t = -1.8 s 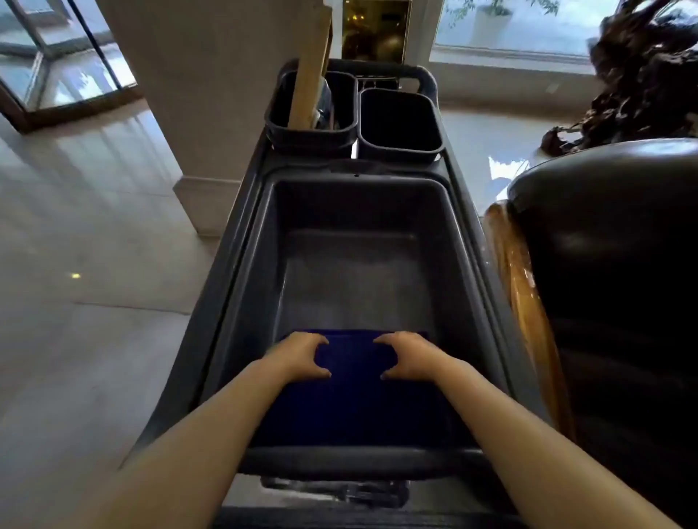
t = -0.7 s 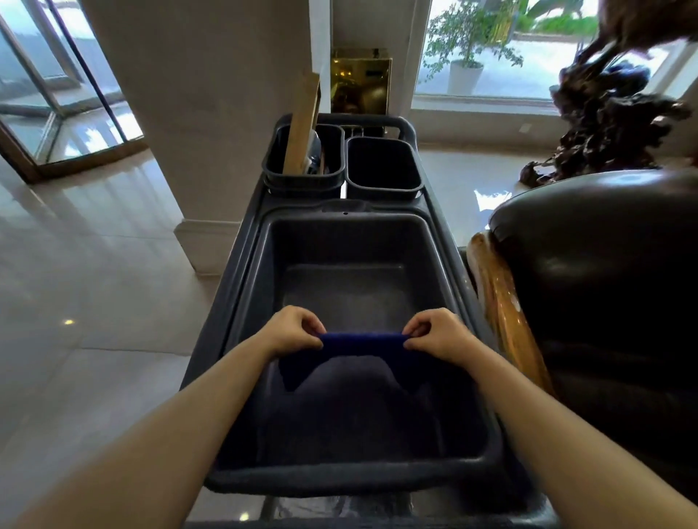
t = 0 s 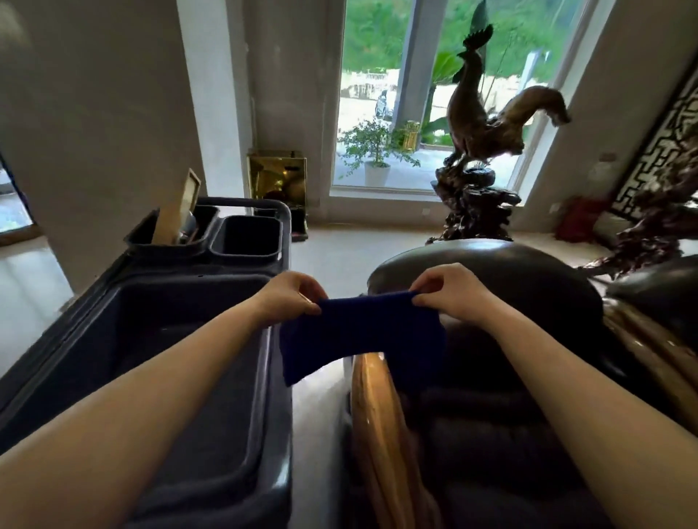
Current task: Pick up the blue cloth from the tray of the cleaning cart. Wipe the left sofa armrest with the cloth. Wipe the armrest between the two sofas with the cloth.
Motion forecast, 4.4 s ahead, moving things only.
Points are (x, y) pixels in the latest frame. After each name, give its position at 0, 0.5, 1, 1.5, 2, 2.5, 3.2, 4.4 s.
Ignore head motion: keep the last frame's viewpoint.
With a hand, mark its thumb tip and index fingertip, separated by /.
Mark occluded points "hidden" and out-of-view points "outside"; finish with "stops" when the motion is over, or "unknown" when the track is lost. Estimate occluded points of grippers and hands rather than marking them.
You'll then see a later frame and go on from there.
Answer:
blue cloth: (364, 327) (428, 379) (393, 388) (380, 373) (375, 359) (374, 331) (371, 331) (548, 285)
left hand: (315, 312)/(325, 306) (385, 368)/(395, 363) (367, 382)/(372, 378) (355, 354)/(356, 348) (377, 368)/(372, 352) (370, 344)/(367, 325) (368, 340)/(367, 325) (522, 269)/(532, 266)
right hand: (414, 303)/(409, 296) (459, 366)/(459, 359) (416, 384)/(414, 379) (401, 355)/(399, 350) (378, 367)/(386, 349) (376, 341)/(380, 322) (377, 338)/(374, 329) (571, 282)/(561, 275)

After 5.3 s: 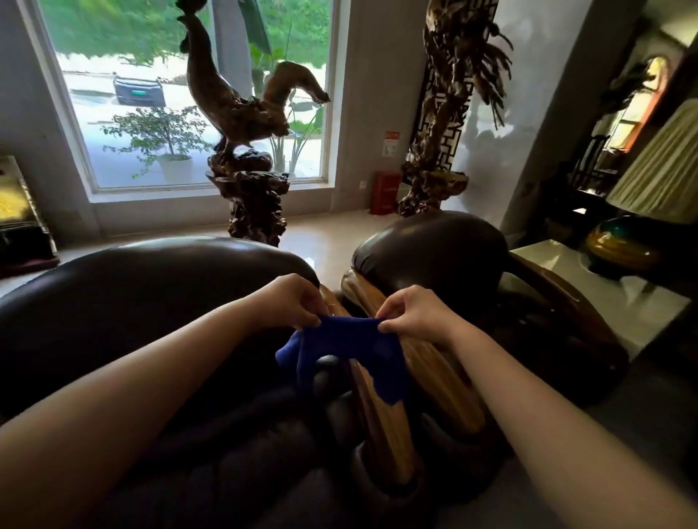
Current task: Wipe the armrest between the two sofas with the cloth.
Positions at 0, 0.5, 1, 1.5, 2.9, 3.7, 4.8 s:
blue cloth: (349, 341) (397, 287) (393, 340) (377, 361) (356, 337) (367, 340) (424, 320)
left hand: (313, 323)/(324, 320) (372, 277)/(380, 274) (372, 339)/(377, 335) (363, 365)/(366, 359) (357, 344)/(349, 327) (358, 338)/(360, 335) (415, 322)/(414, 316)
right hand: (378, 325)/(374, 321) (416, 276)/(411, 273) (402, 327)/(397, 325) (386, 358)/(385, 353) (359, 338)/(360, 321) (372, 335)/(367, 332) (429, 315)/(423, 311)

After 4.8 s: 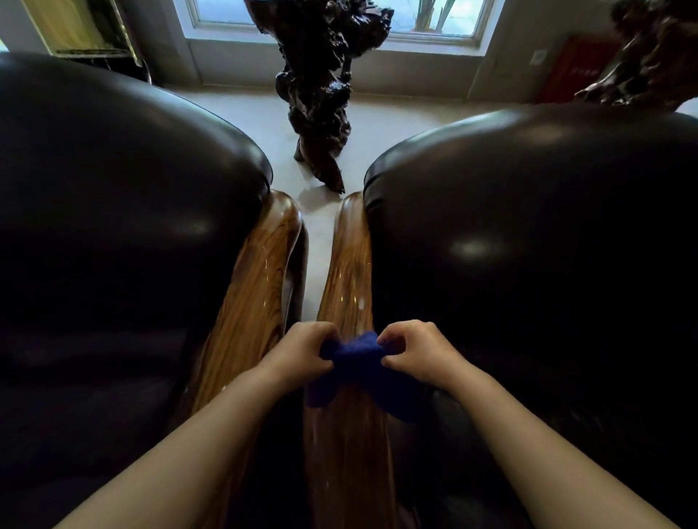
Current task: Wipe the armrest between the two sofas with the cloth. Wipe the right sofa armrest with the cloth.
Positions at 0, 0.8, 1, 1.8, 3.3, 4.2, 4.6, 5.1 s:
blue cloth: (360, 365) (352, 325) (351, 292) (351, 266) hidden hidden outside outside
left hand: (332, 359)/(342, 343) (343, 310)/(327, 284) (342, 276)/(327, 249) (344, 280)/(347, 246) unknown
right hand: (380, 358)/(371, 342) (358, 309)/(384, 284) (356, 278)/(379, 252) (362, 280)/(366, 248) unknown

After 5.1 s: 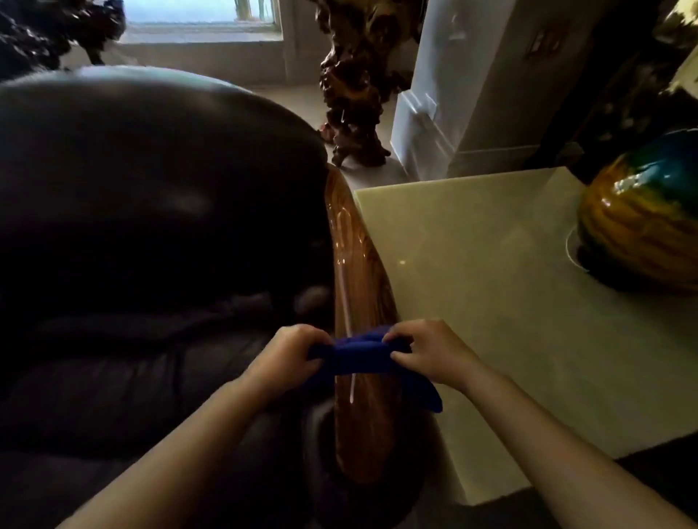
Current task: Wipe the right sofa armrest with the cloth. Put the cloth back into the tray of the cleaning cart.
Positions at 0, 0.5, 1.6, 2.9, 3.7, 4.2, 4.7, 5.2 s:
blue cloth: (361, 357) (363, 447) (359, 338) (347, 231) (331, 163) outside hidden hidden
left hand: (320, 359)/(335, 346) (346, 431)/(332, 397) (353, 346)/(343, 319) (343, 235)/(342, 216) (298, 154)/(310, 147) unknown
right hand: (393, 352)/(382, 337) (375, 428)/(388, 392) (362, 346)/(365, 319) (353, 234)/(355, 217) (348, 153)/(341, 141) outside unknown

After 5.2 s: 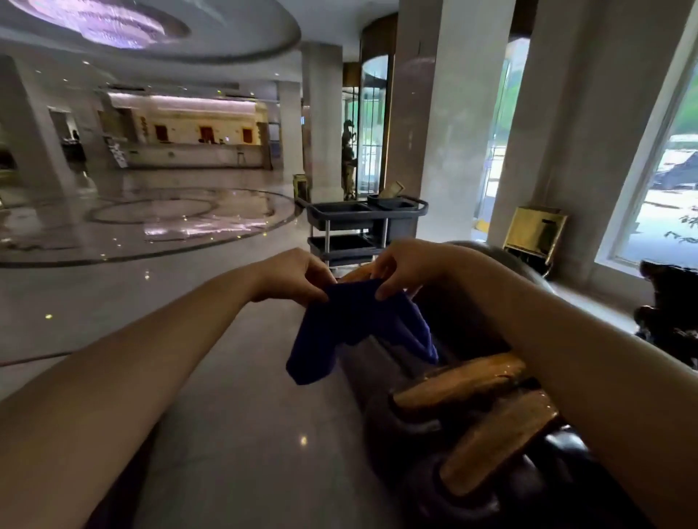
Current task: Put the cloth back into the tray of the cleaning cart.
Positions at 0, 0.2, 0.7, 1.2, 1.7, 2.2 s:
blue cloth: (354, 316) (316, 269) (267, 222) (270, 199) (283, 184) (300, 178)
left hand: (325, 298)/(339, 292) (290, 257)/(300, 252) (251, 215)/(257, 213) (260, 193)/(266, 193) (276, 180)/(279, 179) (296, 173)/(299, 173)
right hand: (376, 297)/(373, 286) (329, 253)/(326, 246) (275, 212)/(273, 208) (277, 193)/(276, 189) (289, 180)/(289, 179) (305, 175)/(306, 174)

